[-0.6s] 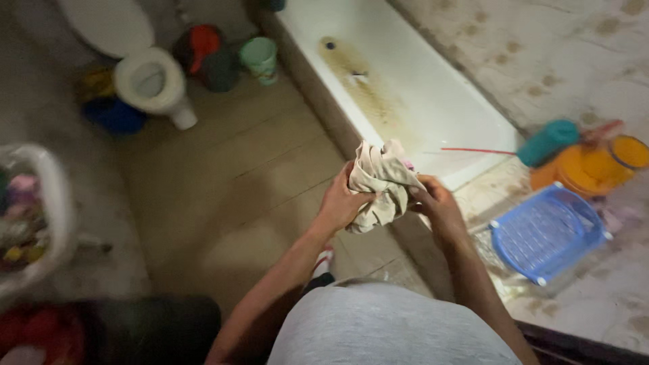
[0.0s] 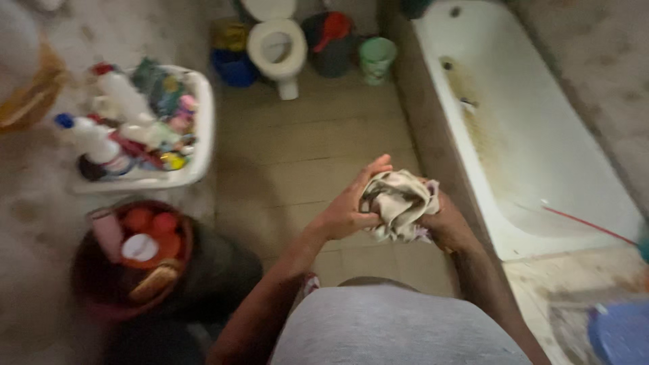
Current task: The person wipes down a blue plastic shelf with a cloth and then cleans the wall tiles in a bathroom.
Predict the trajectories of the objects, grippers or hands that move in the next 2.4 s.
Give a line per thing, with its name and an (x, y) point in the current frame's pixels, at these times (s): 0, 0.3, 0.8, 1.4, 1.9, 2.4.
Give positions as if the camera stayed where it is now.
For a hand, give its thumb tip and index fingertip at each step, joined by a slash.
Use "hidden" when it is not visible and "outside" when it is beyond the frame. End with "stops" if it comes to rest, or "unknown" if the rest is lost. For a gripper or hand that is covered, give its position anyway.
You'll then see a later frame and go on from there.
crumpled beige cloth: (400, 205) (337, 169) (303, 146) (312, 139) (322, 132) (332, 139)
white bottle with blue cap: (97, 145) (97, 145) (97, 145) (97, 145) (97, 145) (122, 142)
left hand: (386, 217)/(387, 160) (336, 177)/(324, 151) (302, 155)/(276, 139) (301, 150)/(296, 136) (161, 150)/(114, 160) (150, 148)/(114, 155)
right hand: (406, 212)/(403, 187) (329, 202)/(349, 156) (309, 151)/(306, 145) (303, 140)/(295, 129) (318, 124)/(310, 118) (332, 128)/(324, 129)

